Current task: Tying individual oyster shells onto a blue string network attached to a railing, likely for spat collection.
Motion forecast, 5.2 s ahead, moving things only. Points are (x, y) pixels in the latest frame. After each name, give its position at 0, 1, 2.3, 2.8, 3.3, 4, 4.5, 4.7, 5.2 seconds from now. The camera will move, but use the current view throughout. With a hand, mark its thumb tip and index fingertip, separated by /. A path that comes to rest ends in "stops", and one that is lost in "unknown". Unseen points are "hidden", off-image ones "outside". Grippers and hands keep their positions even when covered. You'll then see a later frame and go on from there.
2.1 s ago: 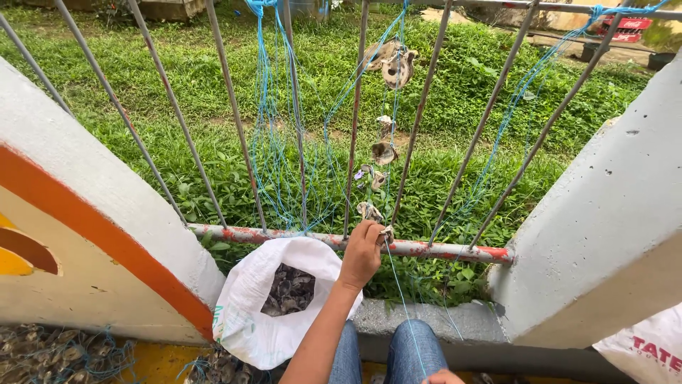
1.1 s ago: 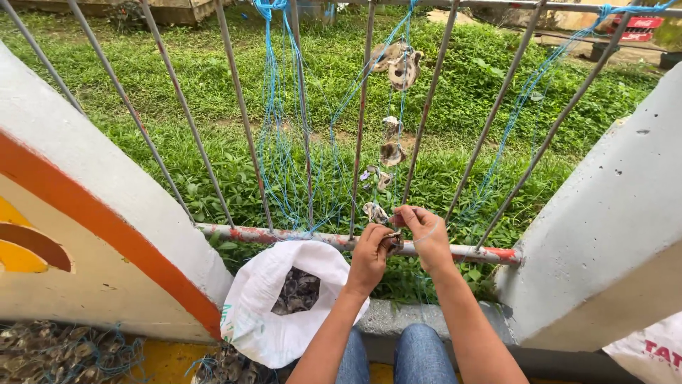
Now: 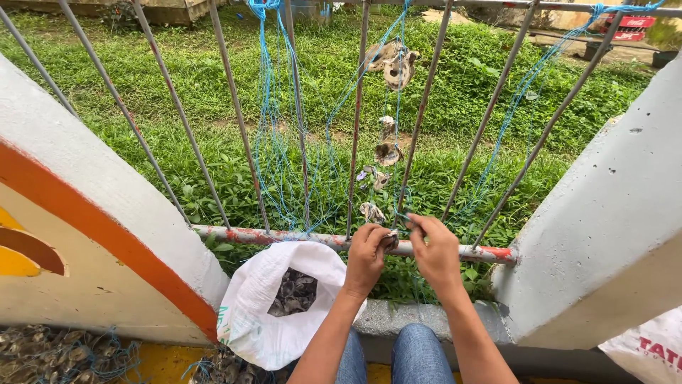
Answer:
blue string: (403, 217) (388, 294) (386, 293) (389, 270) (380, 269) (399, 267) (390, 273) (383, 274) (389, 273)
brown-gray oyster shell: (390, 239) (388, 232) (388, 232) (377, 204) stops
left hand: (385, 241)/(387, 232) (384, 233)/(390, 224) (386, 230)/(379, 217) (388, 311)/(395, 314) (389, 298)/(392, 305) (350, 298)/(351, 296) (302, 312)/(301, 302) (303, 307)/(304, 299) (302, 310)/(298, 309)
right hand: (415, 227)/(411, 214) (391, 359)/(392, 351) (394, 358)/(393, 352) (394, 324)/(385, 326) (412, 354)/(408, 350) (416, 349)/(411, 345) (401, 360)/(397, 356) (398, 362)/(394, 360) (401, 358)/(398, 355)

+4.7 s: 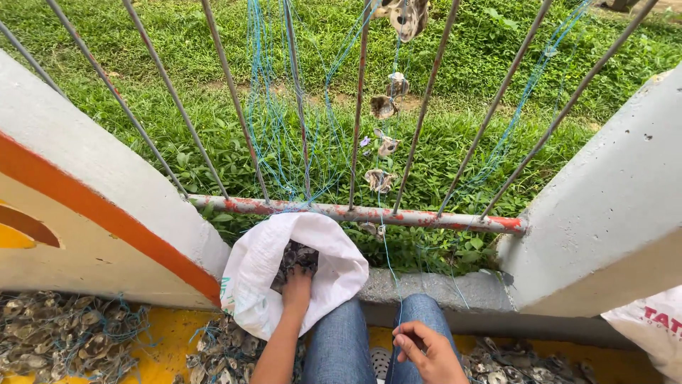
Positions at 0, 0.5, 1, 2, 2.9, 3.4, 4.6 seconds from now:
blue string: (387, 251) (393, 250) (411, 245) (397, 247) (402, 243) (450, 240) (397, 251)
pale oval oyster shell: hidden hidden (327, 261) (297, 264) stops
small white oyster shell: hidden hidden hidden hidden (339, 268) (379, 282) (395, 324)
left hand: (306, 280)/(307, 273) (304, 284)/(301, 283) (316, 266)/(314, 263) (293, 279)/(287, 271) (326, 267)/(330, 268) (362, 282)/(371, 285) (398, 314)/(394, 308)
right hand: (401, 340)/(397, 336) (403, 336)/(400, 332) (411, 304)/(406, 299) (398, 299)/(393, 296) (395, 298)/(389, 297) (426, 285)/(427, 277) (407, 308)/(414, 292)

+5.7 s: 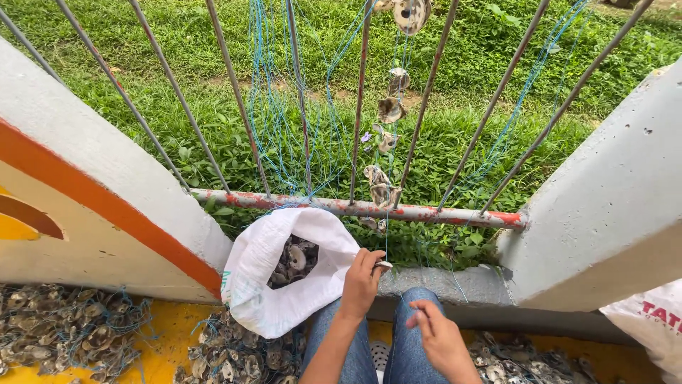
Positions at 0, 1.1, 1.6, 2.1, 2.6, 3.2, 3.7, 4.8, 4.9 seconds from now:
blue string: (387, 237) (397, 220) (399, 231) (397, 238) (396, 239) (389, 236) (378, 234) (402, 243) (412, 239)
small white oyster shell: (383, 265) (375, 274) (371, 278) (380, 284) (384, 286) (383, 273) (372, 263) (391, 232) (391, 232)
left hand: (383, 267)/(383, 254) (386, 262)/(387, 254) (382, 262)/(383, 255) (391, 265)/(390, 260) (391, 273)/(402, 265) (389, 258)/(393, 261) (376, 250)/(380, 254) (308, 260)/(289, 245) (304, 266)/(299, 264)
right hand: (420, 312)/(416, 306) (402, 237)/(394, 236) (410, 260)/(400, 249) (408, 320)/(402, 316) (401, 321)/(396, 312) (397, 328)/(391, 319) (395, 318)/(389, 315) (404, 337)/(395, 330) (410, 331)/(400, 318)

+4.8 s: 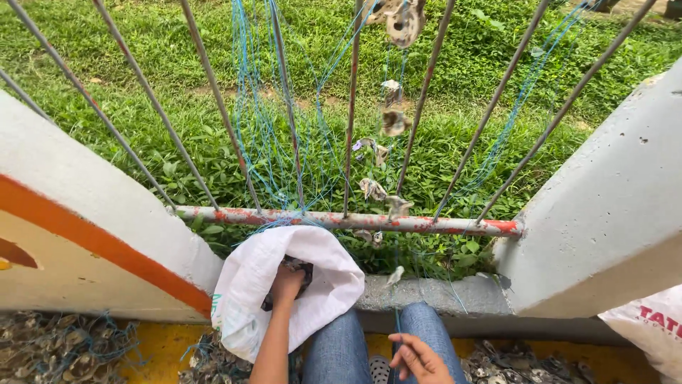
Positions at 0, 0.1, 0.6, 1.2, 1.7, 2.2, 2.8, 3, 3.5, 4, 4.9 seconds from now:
blue string: (397, 251) (407, 247) (425, 255) (427, 239) (415, 262) (404, 261) (390, 279) (380, 245) (382, 243) (374, 244) (379, 242)
rough beige oyster shell: hidden (292, 279) (366, 304) (382, 311) (399, 313) (392, 316) (397, 327) (394, 329) (389, 326) (395, 330) (395, 323)
left hand: (301, 270)/(281, 256) (297, 277)/(292, 274) (349, 294)/(373, 276) (365, 307)/(380, 284) (392, 325)/(388, 307) (384, 308)/(383, 303) (393, 311)/(393, 303) (390, 310)/(387, 309) (393, 309)/(392, 313) stops
right hand: (403, 348)/(393, 341) (409, 344)/(398, 330) (429, 296)/(428, 286) (438, 301)/(443, 290) (420, 299)/(419, 294) (407, 304)/(409, 282) (410, 319)/(401, 308) (401, 320)/(400, 308) (398, 320)/(400, 300) (405, 310)/(402, 309) (406, 317)/(404, 311)

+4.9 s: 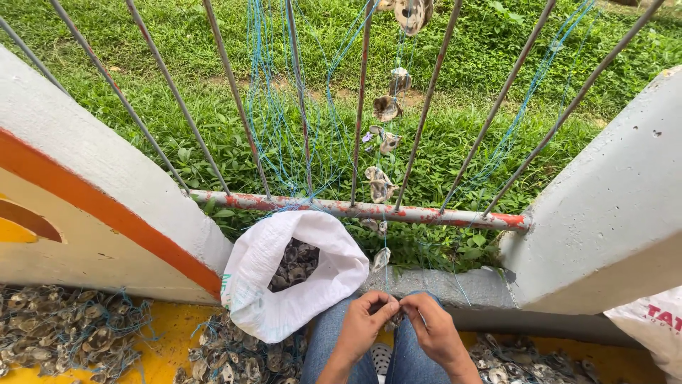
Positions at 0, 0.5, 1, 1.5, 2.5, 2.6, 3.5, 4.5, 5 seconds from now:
blue string: (384, 235) (385, 232) (379, 259) (382, 268) (392, 234) (385, 235) (396, 236) stops
left hand: (395, 305)/(395, 306) (393, 283)/(390, 289) (392, 278)/(388, 286) (391, 300)/(394, 301) (389, 303)/(387, 305) (385, 302)/(382, 303) (387, 305)/(383, 310) (391, 309)/(389, 310) (391, 314)/(389, 312)
right hand: (407, 309)/(406, 303) (408, 306)/(406, 301) (410, 297)/(411, 295) (404, 301)/(405, 294) (399, 304)/(398, 301) (395, 307)/(395, 302) (398, 314)/(397, 312) (402, 312)/(405, 315) (394, 305)/(392, 297)

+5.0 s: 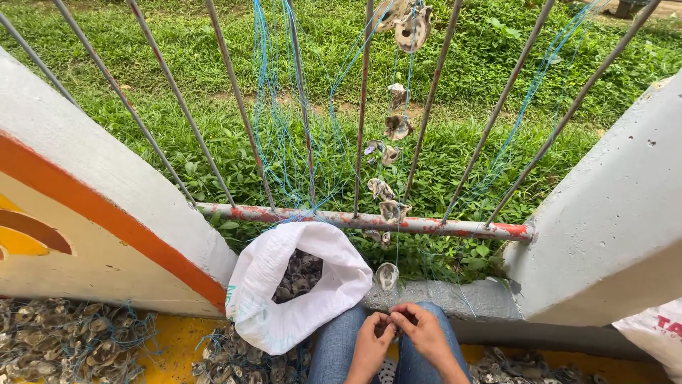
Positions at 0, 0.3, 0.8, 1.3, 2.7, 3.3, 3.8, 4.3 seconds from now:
rough beige oyster shell: (392, 330) (393, 330) (391, 331) (393, 335) (391, 329) (381, 319) (390, 319) (386, 312)
left hand: (394, 325)/(391, 323) (394, 330)/(390, 330) (389, 320)/(385, 319) (389, 322)/(386, 322) (393, 326)/(388, 322) (385, 317)/(380, 313) (383, 308)/(379, 306) (375, 309)/(377, 302)
right hand: (396, 316)/(394, 308) (392, 317)/(390, 315) (394, 320)/(399, 310) (397, 330)/(396, 326) (401, 331)/(400, 327) (394, 321)/(387, 309) (398, 311)/(393, 300) (394, 309)/(389, 299)

